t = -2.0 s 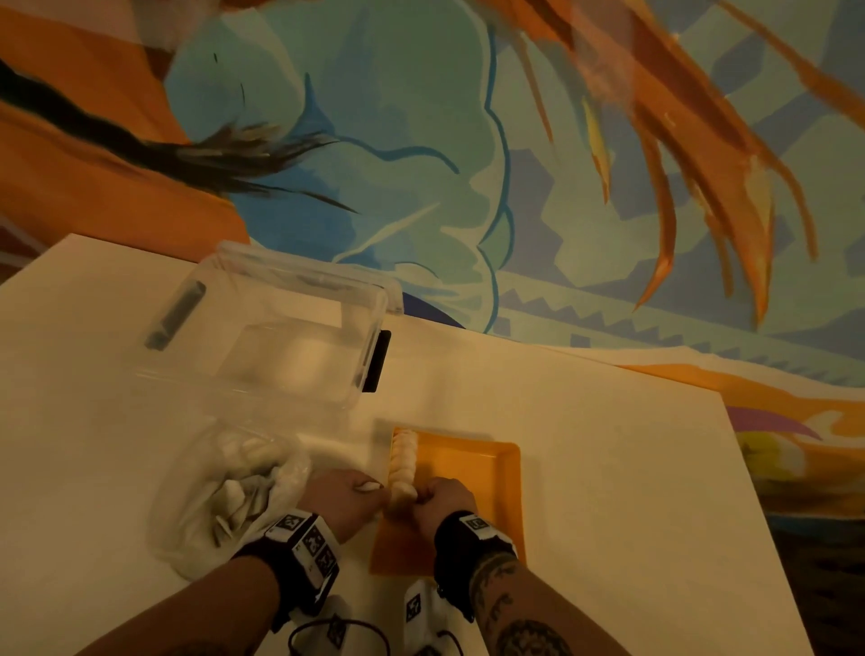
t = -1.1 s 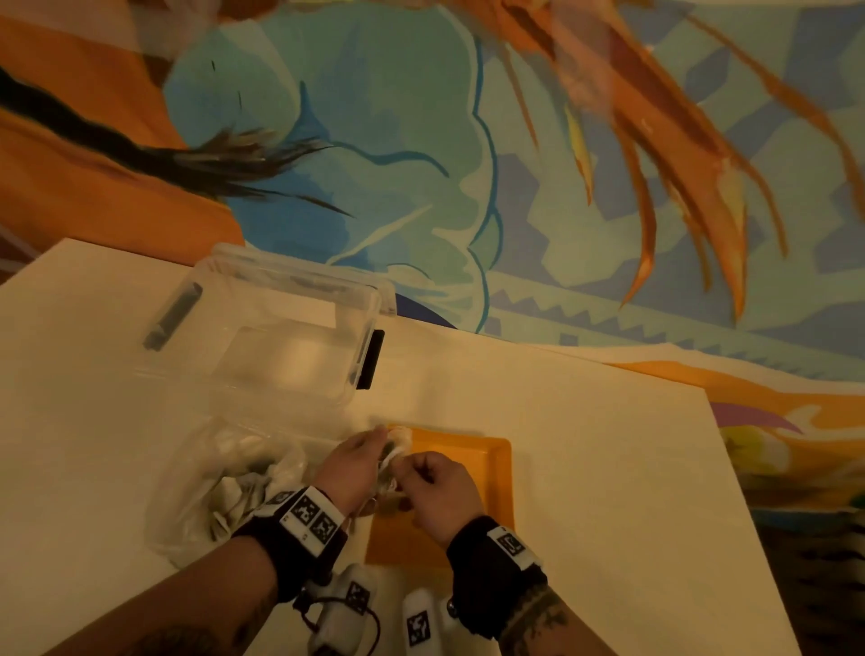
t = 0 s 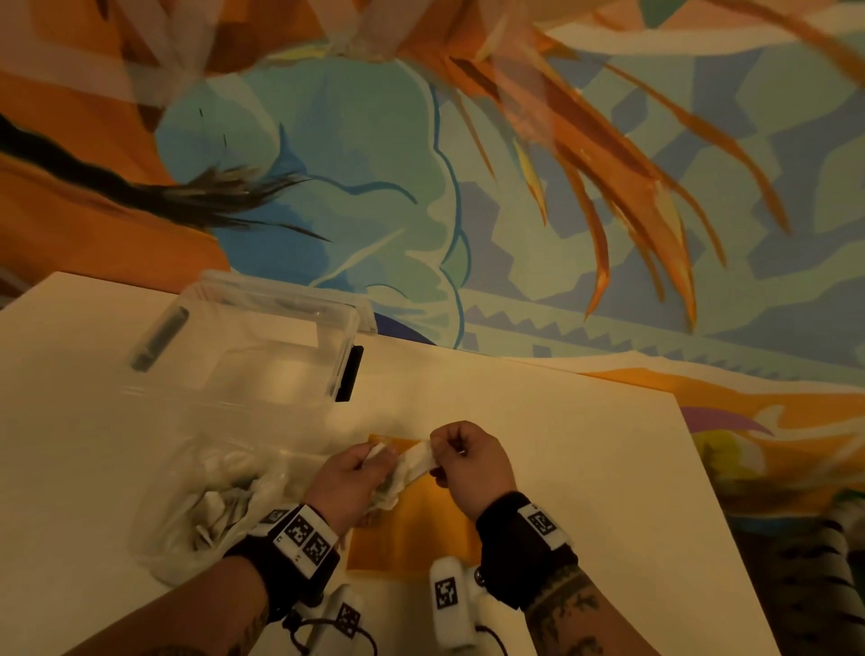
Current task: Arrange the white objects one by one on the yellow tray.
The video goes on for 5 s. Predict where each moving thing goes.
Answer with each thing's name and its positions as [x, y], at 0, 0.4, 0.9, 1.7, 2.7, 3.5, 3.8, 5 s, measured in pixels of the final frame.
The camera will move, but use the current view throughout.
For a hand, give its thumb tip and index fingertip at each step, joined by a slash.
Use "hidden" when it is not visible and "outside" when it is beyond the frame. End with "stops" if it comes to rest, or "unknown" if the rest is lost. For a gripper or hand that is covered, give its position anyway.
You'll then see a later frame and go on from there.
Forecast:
small white pouch: [411, 464] [400, 479] [388, 464] [372, 512] hidden hidden hidden hidden
small white pouch: hidden hidden hidden hidden [395, 467] [401, 480] [396, 473] [372, 516]
left hand: [393, 446]/[399, 460] [403, 479]/[411, 462] [367, 469]/[370, 472] [358, 510]/[349, 514] [384, 436]/[386, 463] [403, 476]/[403, 487] [394, 471]/[396, 477] [357, 512]/[351, 511]
right hand: [438, 439]/[432, 444] [410, 459]/[403, 464] [389, 477]/[389, 473] [386, 527]/[393, 530] [392, 463]/[395, 480] [400, 468]/[403, 463] [406, 481]/[407, 480] [374, 531]/[383, 533]

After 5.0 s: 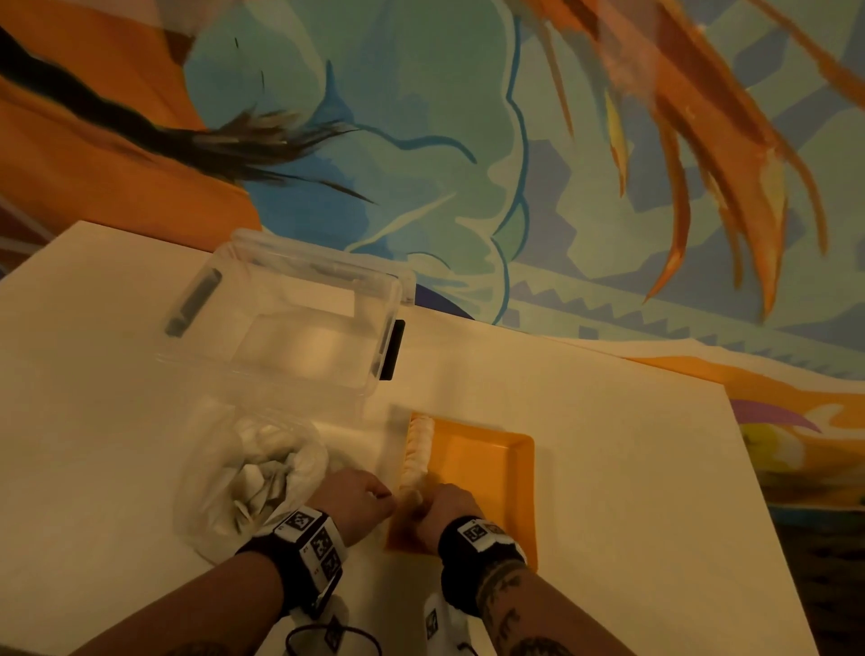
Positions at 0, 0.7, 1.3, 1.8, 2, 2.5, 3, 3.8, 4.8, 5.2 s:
small white pouch: hidden hidden [465, 482] [461, 451] [449, 459] [412, 494] [413, 501] hidden [409, 500] [409, 500]
small white pouch: hidden hidden hidden hidden hidden hidden hidden [446, 467] [413, 518] [406, 516]
left hand: [399, 496]/[391, 493] [382, 447]/[394, 463] [459, 455]/[456, 475] [450, 467]/[451, 461] [424, 459]/[425, 454] [404, 495]/[396, 481] [403, 496]/[394, 486] [442, 424]/[457, 432] [402, 499]/[388, 483] [397, 508]/[391, 495]
right hand: [413, 514]/[421, 514] [418, 467]/[424, 477] [480, 458]/[480, 469] [470, 458]/[471, 454] [455, 464]/[459, 474] [422, 504]/[421, 501] [426, 518]/[433, 513] [462, 451]/[464, 471] [413, 513]/[422, 521] [422, 514]/[431, 509]

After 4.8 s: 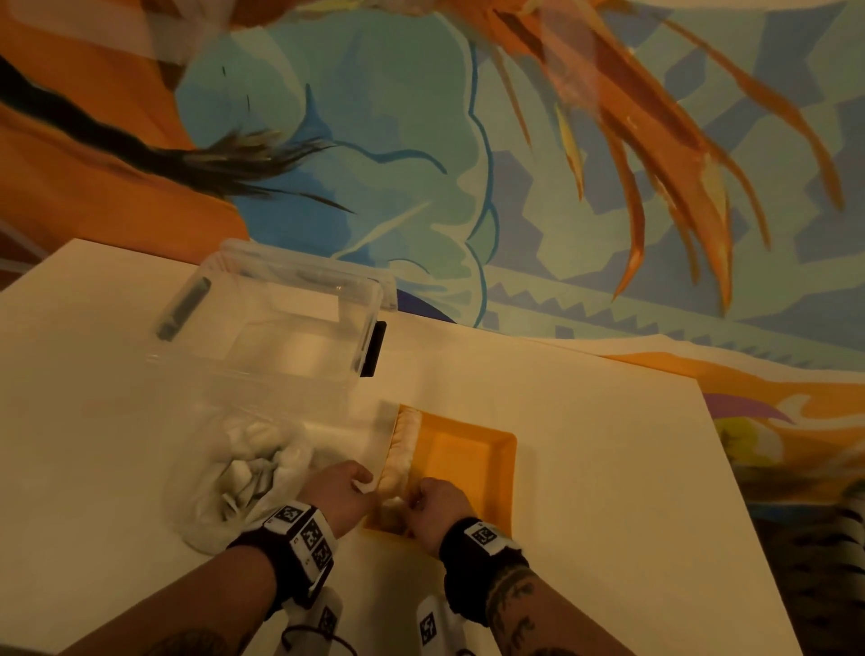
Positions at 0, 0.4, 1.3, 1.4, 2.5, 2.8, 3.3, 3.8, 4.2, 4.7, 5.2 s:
small white pouch: hidden hidden hidden hidden [423, 433] [417, 439] [394, 503] [386, 520] [390, 522] hidden hidden
left hand: [384, 489]/[371, 475] [380, 498]/[374, 487] [362, 437]/[377, 447] [369, 433]/[388, 435] [423, 453]/[421, 444] [416, 450]/[416, 449] [378, 490]/[374, 477] [375, 509]/[378, 485] [377, 513]/[379, 487] [269, 440]/[276, 448] [252, 497]/[257, 486]
right hand: [395, 502]/[403, 509] [405, 505]/[413, 500] [398, 480]/[404, 483] [383, 479]/[392, 483] [438, 425]/[442, 418] [425, 443]/[426, 441] [402, 510]/[407, 513] [386, 523]/[399, 524] [410, 519]/[414, 534] [401, 512]/[405, 511] [399, 507]/[412, 504]

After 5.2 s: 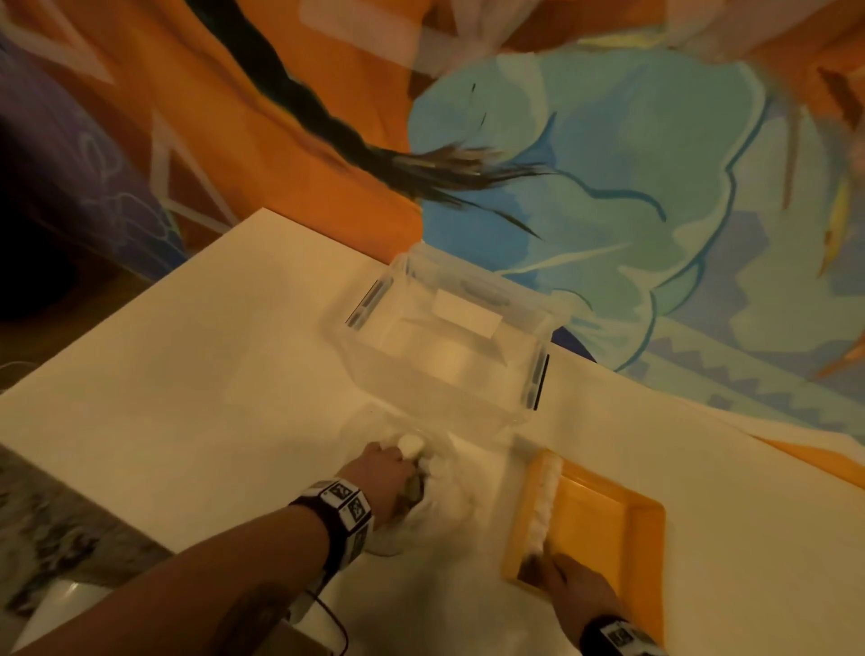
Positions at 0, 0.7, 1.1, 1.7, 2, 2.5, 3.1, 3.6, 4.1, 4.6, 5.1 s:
small white pouch: hidden hidden hidden [617, 496] [623, 508] [597, 508] [569, 481] [570, 479] hidden hidden hidden
small white pouch: hidden hidden hidden hidden hidden hidden hidden hidden [612, 502] [665, 521] [657, 514]
handful of white pouches: [409, 450] [401, 446] [428, 462] [556, 526] [577, 518] [557, 505] [522, 502] [519, 492] [582, 478] [621, 509] [620, 506]
left hand: [409, 498]/[408, 486] [399, 427]/[416, 418] [442, 429]/[452, 437] [600, 471]/[594, 487] [616, 515]/[603, 514] [591, 508]/[579, 499] [541, 507]/[530, 491] [544, 497]/[525, 499] [611, 465]/[600, 487] [655, 503]/[645, 509] [657, 515]/[645, 509]
right hand: [540, 548]/[543, 544] [542, 559]/[544, 564] [558, 536]/[557, 541] [637, 487]/[625, 502] [635, 509]/[627, 515] [594, 520]/[601, 527] [569, 488]/[572, 487] [571, 485]/[576, 486] [613, 507]/[615, 527] [682, 515]/[689, 528] [689, 498]/[676, 505]

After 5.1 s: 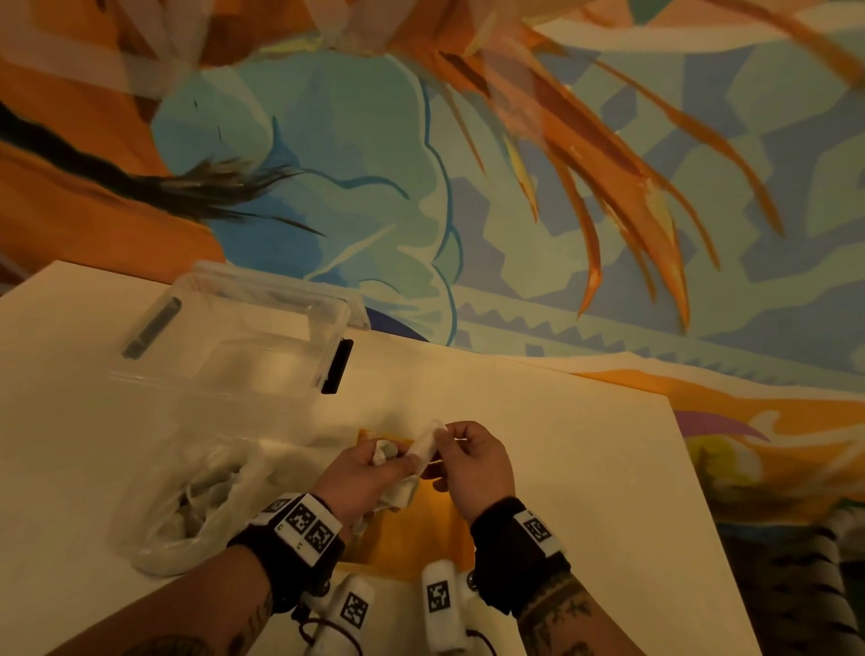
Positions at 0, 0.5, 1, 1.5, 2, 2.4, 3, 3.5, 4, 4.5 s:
small white pouch: [420, 453] [427, 464] [397, 499] [428, 475] [396, 479] [399, 460] [394, 463] hidden hidden hidden
small white pouch: hidden hidden hidden hidden hidden hidden hidden hidden [406, 482] [444, 456]
handful of white pouches: [387, 456] [387, 472] [367, 503] [380, 469] [367, 463] [338, 453] [334, 470] [340, 435] [389, 437] [409, 445]
left hand: [417, 454]/[414, 452] [407, 479]/[408, 468] [391, 473]/[403, 466] [413, 460]/[406, 464] [393, 468]/[391, 472] [360, 452]/[360, 453] [357, 471]/[349, 472] [361, 418]/[355, 451] [408, 412]/[411, 457] [440, 443]/[439, 448]
right hand: [443, 431]/[437, 440] [447, 450]/[447, 454] [409, 515]/[401, 493] [437, 475]/[434, 464] [402, 465]/[399, 464] [402, 462]/[403, 468] [395, 467]/[409, 468] [376, 456]/[378, 462] [413, 480]/[427, 487] [446, 469]/[456, 464]

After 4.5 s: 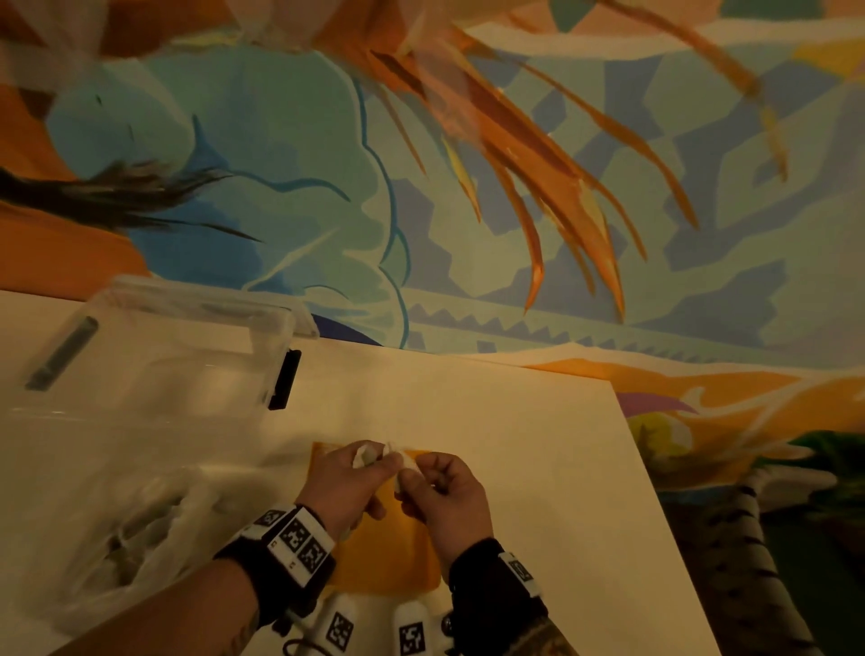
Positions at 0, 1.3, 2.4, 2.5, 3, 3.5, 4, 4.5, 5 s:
small white pouch: [403, 463] [355, 485] hidden hidden hidden hidden [350, 478] stops
small white pouch: hidden hidden [359, 484] [367, 477] [374, 471] [369, 481] [368, 475] [350, 485] [347, 486]
handful of white pouches: [366, 456] [287, 489] hidden hidden hidden hidden [276, 489] [284, 507] [280, 493]
left hand: [397, 450]/[397, 455] [309, 487]/[305, 471] [386, 490]/[374, 485] [385, 475]/[377, 480] [369, 463]/[367, 467] [361, 471]/[362, 469] [304, 483]/[296, 482] [304, 514]/[299, 499] [312, 508]/[291, 477]
right hand: [405, 476]/[415, 469] [349, 491]/[361, 488] [378, 466]/[376, 474] [389, 456]/[386, 466] [371, 477]/[374, 484] [364, 498]/[392, 511] [360, 486]/[372, 494] [342, 494]/[363, 490] [344, 482]/[370, 474]

